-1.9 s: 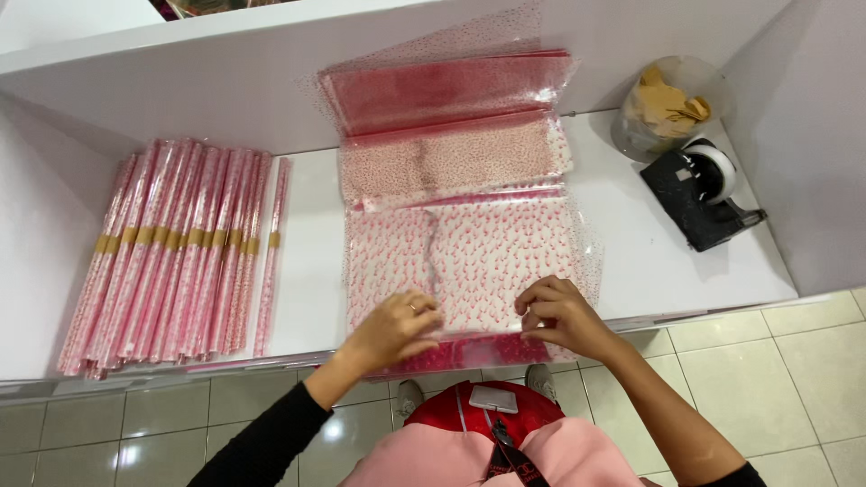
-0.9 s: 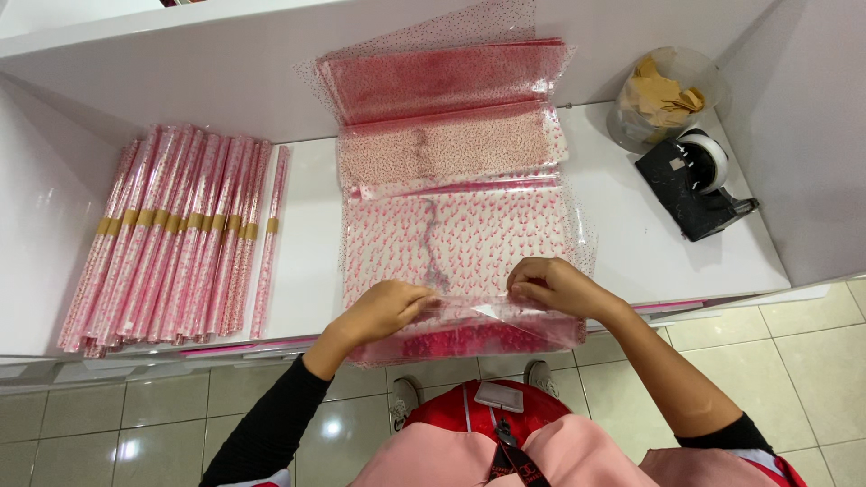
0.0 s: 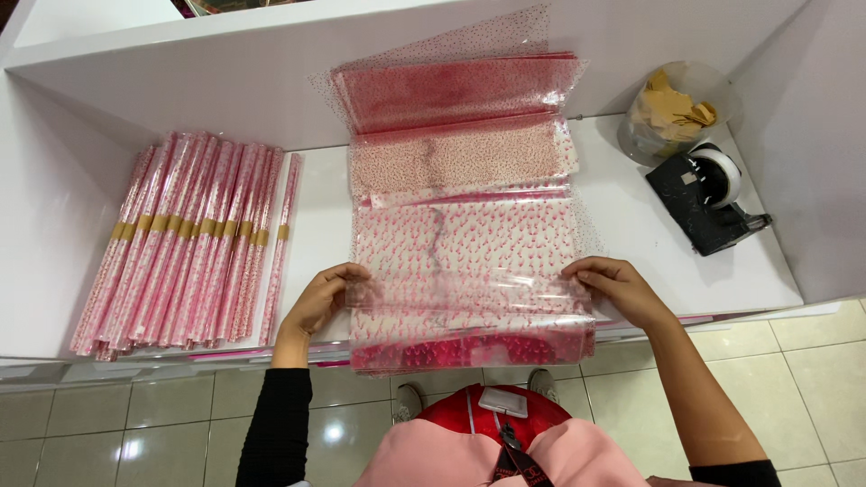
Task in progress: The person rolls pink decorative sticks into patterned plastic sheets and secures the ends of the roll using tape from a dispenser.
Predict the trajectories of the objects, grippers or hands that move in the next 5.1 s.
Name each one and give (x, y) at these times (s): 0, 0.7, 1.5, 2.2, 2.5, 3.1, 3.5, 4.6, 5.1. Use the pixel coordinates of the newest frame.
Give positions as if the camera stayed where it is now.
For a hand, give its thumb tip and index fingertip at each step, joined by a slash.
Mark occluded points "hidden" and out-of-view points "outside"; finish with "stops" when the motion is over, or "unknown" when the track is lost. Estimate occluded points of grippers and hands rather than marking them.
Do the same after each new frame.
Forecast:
clear pink-patterned plastic sheet: (467, 264) (467, 261) (465, 250) (465, 229) (466, 222) (469, 221) (475, 234) (479, 251) (478, 252)
left hand: (351, 289)/(368, 275) (337, 259)/(332, 260) (461, 253)/(449, 257) (432, 224)/(438, 223) (438, 251)/(439, 238) (427, 253)/(430, 245) (425, 256)/(426, 253) (439, 242)/(443, 245) (431, 261)/(434, 263)
right hand: (581, 274)/(564, 272) (566, 289)/(577, 300) (488, 255)/(475, 239) (494, 240)/(489, 231) (490, 214)/(486, 214) (491, 211)/(485, 212) (498, 219)/(497, 218) (514, 267)/(498, 244) (511, 244)/(489, 226)

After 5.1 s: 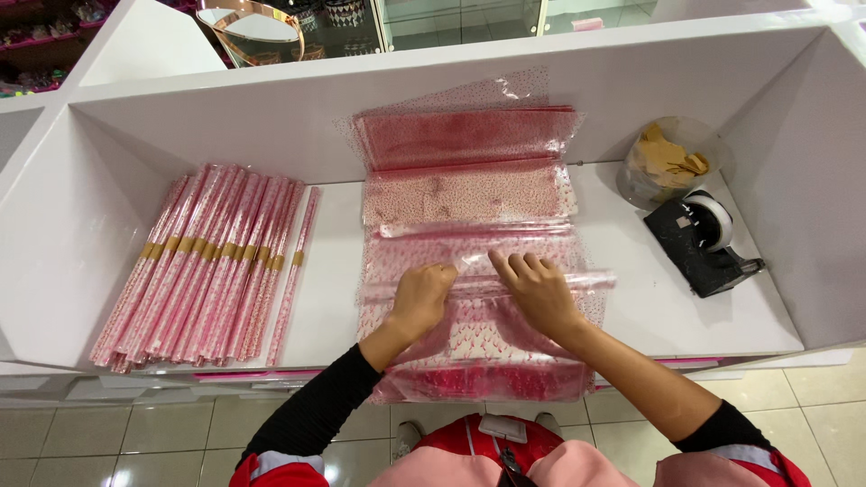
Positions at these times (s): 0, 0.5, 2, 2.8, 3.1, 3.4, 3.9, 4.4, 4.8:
clear pink-patterned plastic sheet: (484, 284) (489, 297) (486, 302) (478, 292) (474, 264) (455, 251) (400, 254) (392, 237) (394, 245)
left hand: (439, 291)/(442, 293) (442, 289)/(453, 285) (441, 290)/(448, 288) (439, 282)/(445, 283) (427, 248)/(450, 219) (490, 286)/(503, 267) (379, 221)/(385, 235) (393, 220)/(395, 241) (404, 223)/(405, 246)
right hand: (517, 277)/(496, 259) (521, 300)/(501, 282) (514, 323)/(507, 296) (510, 317)/(503, 289) (528, 312)/(525, 288) (491, 339)/(494, 336) (497, 317)/(494, 302) (480, 370)/(473, 306) (494, 329)/(476, 303)

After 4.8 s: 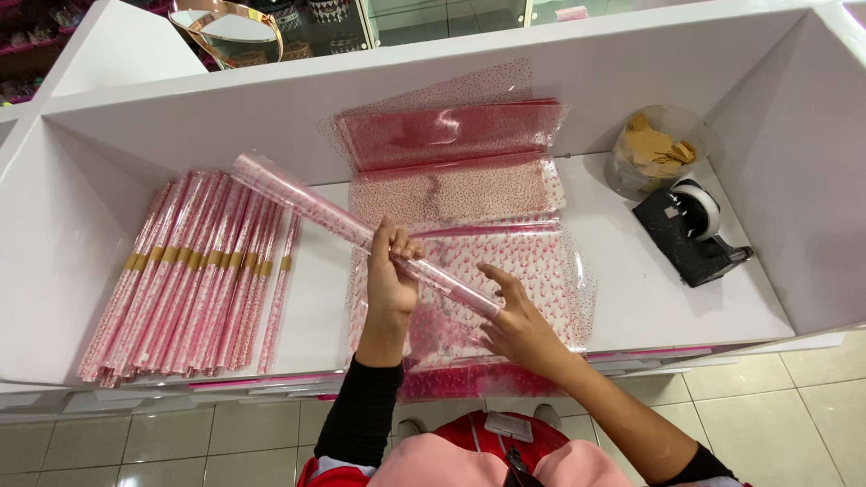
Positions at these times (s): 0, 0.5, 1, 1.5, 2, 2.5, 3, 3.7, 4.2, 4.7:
clear pink-patterned plastic sheet: (377, 243) (381, 250) (389, 237) (374, 243) (372, 235) (367, 237) (372, 250) (380, 250) (374, 198) (425, 270)
left hand: (387, 221)/(389, 244) (391, 226)/(385, 248) (407, 221)/(402, 246) (387, 253)/(389, 278) (399, 231)/(395, 264) (399, 222)/(389, 251) (394, 231)/(390, 257) (415, 238)/(408, 266) (355, 211)/(398, 245) (409, 288)/(375, 282)
right hand: (483, 324)/(463, 299) (488, 323)/(502, 337) (461, 369)/(465, 303) (489, 396)/(449, 316) (478, 388)/(467, 308) (464, 336)/(455, 293) (483, 314)/(487, 322) (484, 339)/(481, 314) (489, 336)/(477, 312) (560, 262)/(568, 245)

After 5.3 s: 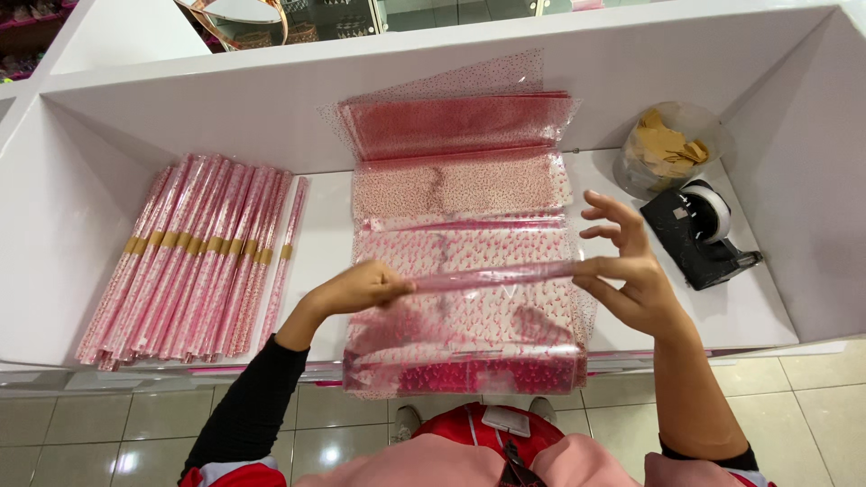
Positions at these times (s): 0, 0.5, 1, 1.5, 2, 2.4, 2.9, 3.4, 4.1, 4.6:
clear pink-patterned plastic sheet: (433, 283) (436, 298) (443, 300) (437, 279) (411, 273) (444, 294) (444, 301) (426, 280) (396, 242) (395, 251)
left hand: (420, 284)/(383, 310) (422, 303)/(379, 334) (437, 305)/(401, 338) (437, 295)/(403, 297) (405, 260)/(395, 273) (440, 314)/(412, 322) (444, 326)/(417, 329) (430, 282)/(408, 291) (358, 208)/(380, 217) (352, 223)/(379, 232)
right hand: (572, 276)/(558, 272) (573, 279)/(562, 278) (591, 258)/(570, 262) (588, 261)/(564, 269) (585, 261)/(559, 277) (588, 280)/(556, 285) (553, 311)/(548, 289) (554, 303)/(549, 277) (494, 326)/(499, 296) (511, 314)/(501, 318)

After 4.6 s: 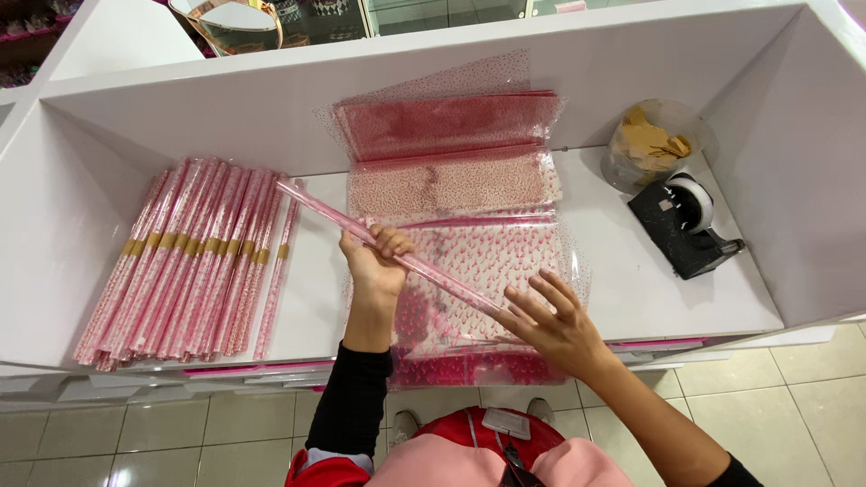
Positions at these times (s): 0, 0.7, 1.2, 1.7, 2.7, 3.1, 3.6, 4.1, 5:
clear pink-patterned plastic sheet: (390, 249) (374, 235) (366, 212) (376, 232) (363, 211) (432, 266) (392, 254) (399, 265) (422, 305)
left hand: (347, 225)/(374, 232) (335, 207)/(364, 230) (340, 203)/(370, 229) (348, 221)/(379, 243) (332, 197)/(358, 223) (431, 280)/(400, 278) (391, 252)/(383, 245) (393, 248)/(377, 268) (416, 322)/(384, 324)
right hand: (504, 306)/(494, 310) (498, 322)/(476, 321) (477, 377)/(468, 316) (485, 345)/(477, 317) (472, 401)/(463, 317) (554, 274)/(572, 237) (537, 279)/(534, 260) (536, 274)/(528, 264) (539, 303)/(530, 300)

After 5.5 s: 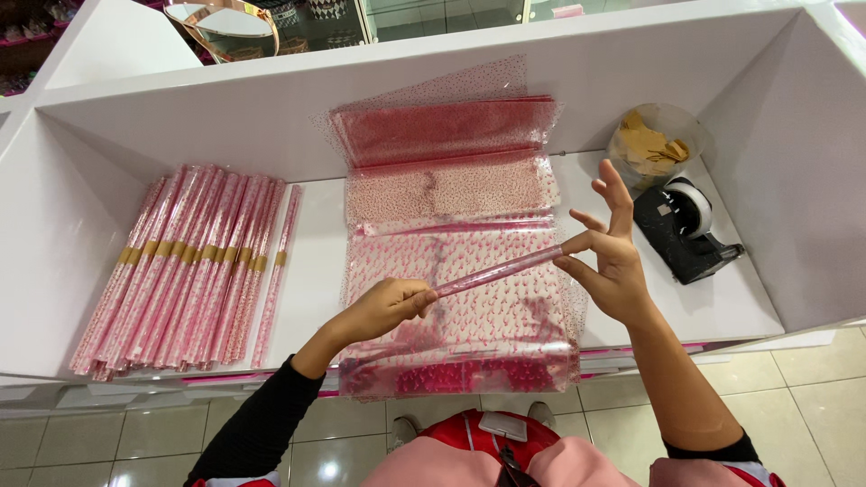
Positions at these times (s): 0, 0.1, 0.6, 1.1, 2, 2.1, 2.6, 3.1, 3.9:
clear pink-patterned plastic sheet: (441, 291) (444, 298) (453, 280) (462, 269) (470, 266) (477, 265) (494, 274) (489, 284) (497, 298)
small gold paper band: hidden hidden hidden hidden (538, 226) (508, 269) (487, 279) (474, 288) (483, 304)
left hand: (436, 292)/(423, 319) (441, 296)/(428, 328) (466, 288)/(446, 292) (460, 272)/(462, 271) (463, 275)/(455, 275) (468, 275)/(461, 272) (481, 283)/(478, 282) (475, 287)/(465, 293) (488, 309)/(476, 302)
right hand: (553, 257)/(555, 255) (555, 263)/(555, 258) (577, 244)/(574, 243) (643, 137)/(638, 130) (550, 235)/(553, 215) (517, 278)/(523, 263) (488, 286)/(495, 265) (479, 301)/(483, 274) (486, 311)/(483, 298)

